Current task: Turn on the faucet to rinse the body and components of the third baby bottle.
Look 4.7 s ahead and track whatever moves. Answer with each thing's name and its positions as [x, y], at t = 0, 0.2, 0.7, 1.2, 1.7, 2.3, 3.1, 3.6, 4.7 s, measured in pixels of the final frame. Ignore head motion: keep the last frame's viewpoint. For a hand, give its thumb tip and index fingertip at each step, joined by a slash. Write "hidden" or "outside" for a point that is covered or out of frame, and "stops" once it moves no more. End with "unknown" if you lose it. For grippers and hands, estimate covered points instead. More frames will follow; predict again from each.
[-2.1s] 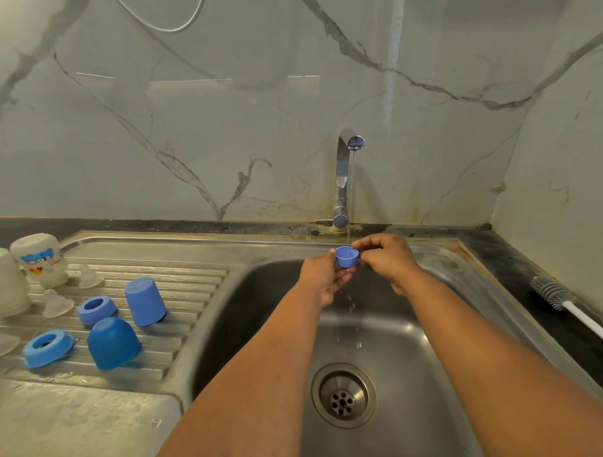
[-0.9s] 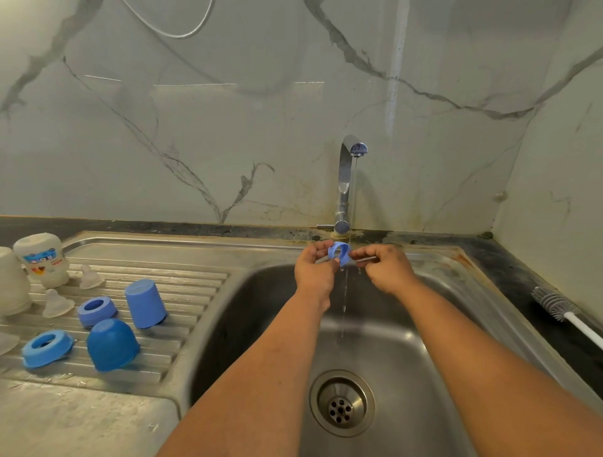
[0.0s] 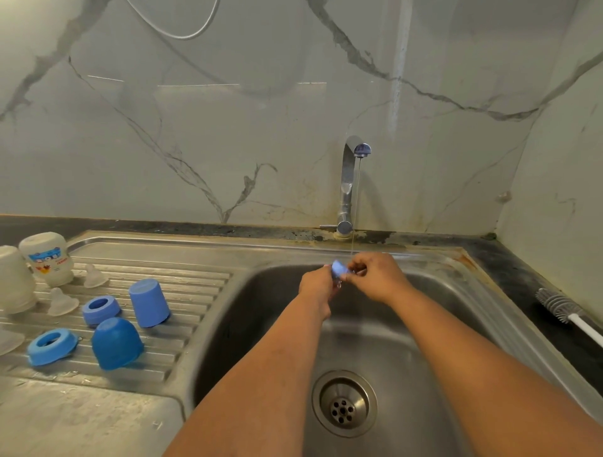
small periwinkle bottle collar ring: [339, 269] [349, 258] [347, 277] [371, 260] [352, 343] [179, 253] [127, 279] stops
periwinkle bottle cap: hidden hidden hidden [297, 344] [297, 344] [297, 344] [297, 344] [297, 340] [346, 257]
left hand: [332, 267]/[339, 272] [346, 258]/[350, 258] [335, 274]/[343, 274] [298, 306]/[314, 298] [292, 355]/[297, 313] [16, 317]/[14, 302] [22, 288]/[26, 278] [219, 289]/[228, 284] [340, 303]/[321, 294]
right hand: [341, 271]/[347, 272] [354, 251]/[347, 262] [336, 288]/[338, 263] [356, 267]/[373, 244] [344, 360]/[342, 331] [181, 271]/[176, 249] [128, 289]/[122, 262] [300, 334]/[292, 317] [345, 260]/[354, 244]

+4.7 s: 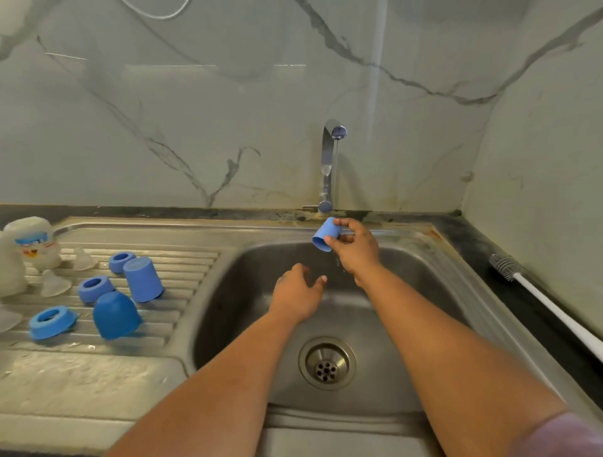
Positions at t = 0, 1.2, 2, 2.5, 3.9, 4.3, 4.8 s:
left hand: [322, 275]/[305, 269] [331, 231]/[327, 233] [327, 232]/[330, 238] [323, 227]/[329, 233] [331, 234]/[324, 226] [328, 234]/[329, 225] [325, 234]/[328, 224]
right hand: [326, 237]/[334, 222] [337, 229]/[343, 216] [351, 240]/[346, 211] [331, 245]/[337, 228] [337, 229]/[345, 225] [336, 241]/[346, 223] [335, 243]/[343, 224]

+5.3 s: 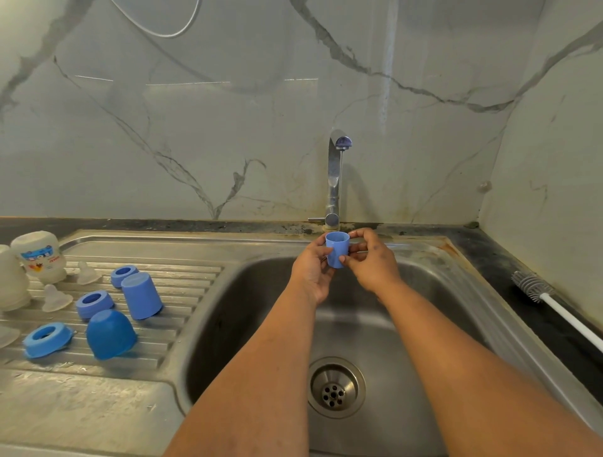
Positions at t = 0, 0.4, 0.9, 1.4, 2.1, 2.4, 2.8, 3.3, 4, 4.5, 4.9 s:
periwinkle bottle cap: [337, 249] [339, 251] [350, 251] [344, 273] [340, 247] [340, 234] [330, 248] [330, 251] [329, 256] [346, 242] [343, 253]
left hand: [329, 252]/[336, 237] [318, 251]/[332, 240] [305, 262]/[316, 255] [313, 271]/[322, 268] [329, 241]/[346, 249] [335, 231]/[342, 236] [335, 240]/[331, 244] [324, 240]/[327, 250] [322, 248]/[336, 261] [313, 269]/[321, 277] [315, 269]/[323, 276]
right hand: [342, 258]/[349, 238] [331, 256]/[345, 238] [346, 262]/[355, 244] [341, 264]/[350, 250] [340, 241]/[352, 232] [347, 249]/[343, 219] [349, 273]/[335, 246] [355, 273]/[331, 246] [316, 258]/[331, 251] [339, 248]/[365, 211] [334, 249]/[366, 209]

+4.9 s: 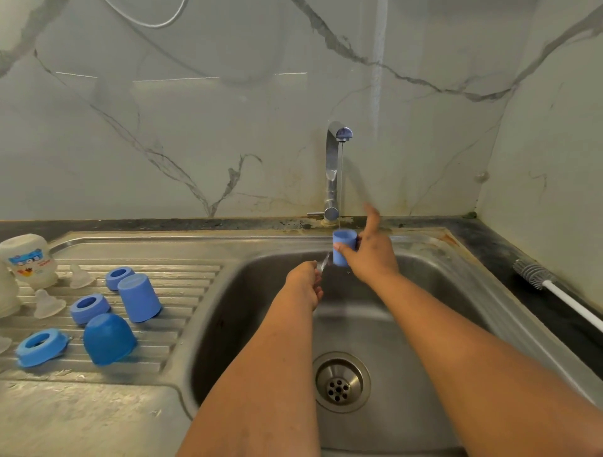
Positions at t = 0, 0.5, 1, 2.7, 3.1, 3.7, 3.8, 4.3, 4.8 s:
periwinkle bottle cap: [344, 247] [344, 260] [339, 254] [336, 268] [344, 263] [343, 253] [339, 254] [357, 281] [394, 265]
chrome faucet handle: [319, 214] [319, 214] [319, 214] [319, 214] [319, 214] [319, 214] [320, 215] [331, 207] [331, 207]
left hand: [316, 264]/[324, 271] [320, 268]/[325, 271] [322, 268]/[326, 270] [321, 264]/[330, 268] [317, 267]/[317, 272] [309, 230]/[317, 219] [309, 226]/[312, 216] [312, 235]/[317, 231] [303, 308]/[319, 299]
right hand: [335, 243]/[366, 202] [337, 249]/[362, 212] [335, 245]/[356, 208] [331, 266]/[339, 258] [342, 260]/[354, 226] [335, 263]/[341, 244] [329, 264]/[339, 243] [361, 281]/[362, 264] [388, 281]/[398, 260]

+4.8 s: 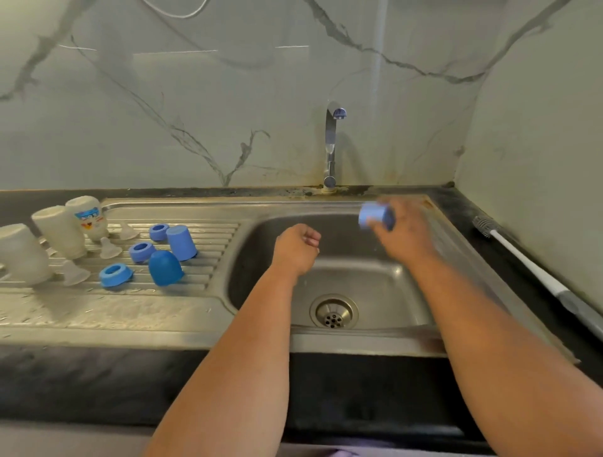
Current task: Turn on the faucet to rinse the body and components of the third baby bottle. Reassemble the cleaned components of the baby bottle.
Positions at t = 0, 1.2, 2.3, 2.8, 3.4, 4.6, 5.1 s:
periwinkle bottle cap: [375, 216] [324, 240] [192, 219] stops
left hand: [307, 250]/[319, 243] [306, 240]/[306, 233] [134, 242]/[131, 234] [139, 245]/[133, 231] [248, 266]/[243, 271] [265, 228]/[255, 206] [172, 218]/[171, 207]
right hand: [371, 228]/[379, 214] [314, 241]/[326, 216] [191, 229]/[189, 211] [202, 221]/[210, 196] [282, 248]/[292, 251] [286, 232]/[286, 208] [224, 229]/[220, 208]

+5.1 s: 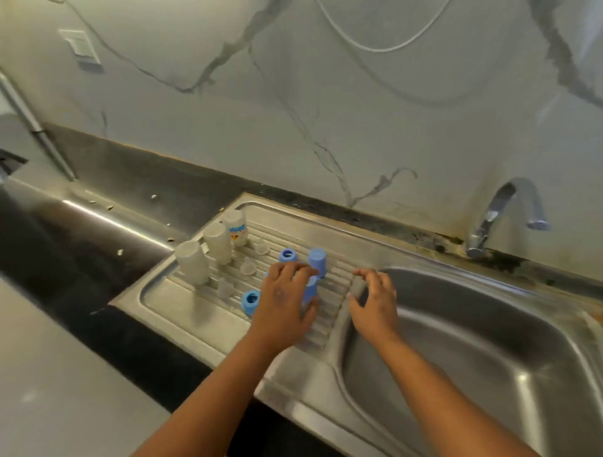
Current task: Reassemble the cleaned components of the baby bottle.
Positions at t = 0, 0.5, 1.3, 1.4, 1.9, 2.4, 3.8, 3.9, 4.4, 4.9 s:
wide bright blue bottle collar ring: [251, 302] [251, 302] [223, 279] [222, 277] [186, 258] [153, 232] [241, 241] [241, 244] [236, 244] [229, 233]
wide clear bottle nipple: [224, 287] [224, 287] [224, 287] [224, 287] [224, 287] [227, 280] [246, 245] [246, 248] [243, 248] [237, 237]
left hand: [316, 300]/[314, 278] [175, 290]/[180, 266] [212, 264]/[213, 265] [218, 263]/[216, 266] [183, 252]/[188, 248] [145, 227]/[153, 222] [235, 235]/[249, 236] [236, 237]/[251, 239] [234, 241]/[241, 239] [226, 226]/[233, 227]
right hand: [352, 300]/[353, 276] [243, 299]/[249, 280] [211, 289]/[228, 268] [207, 287]/[228, 268] [190, 285]/[215, 249] [222, 264]/[222, 262] [241, 240]/[248, 232] [241, 243]/[246, 238] [236, 241]/[251, 229] [240, 232]/[233, 229]

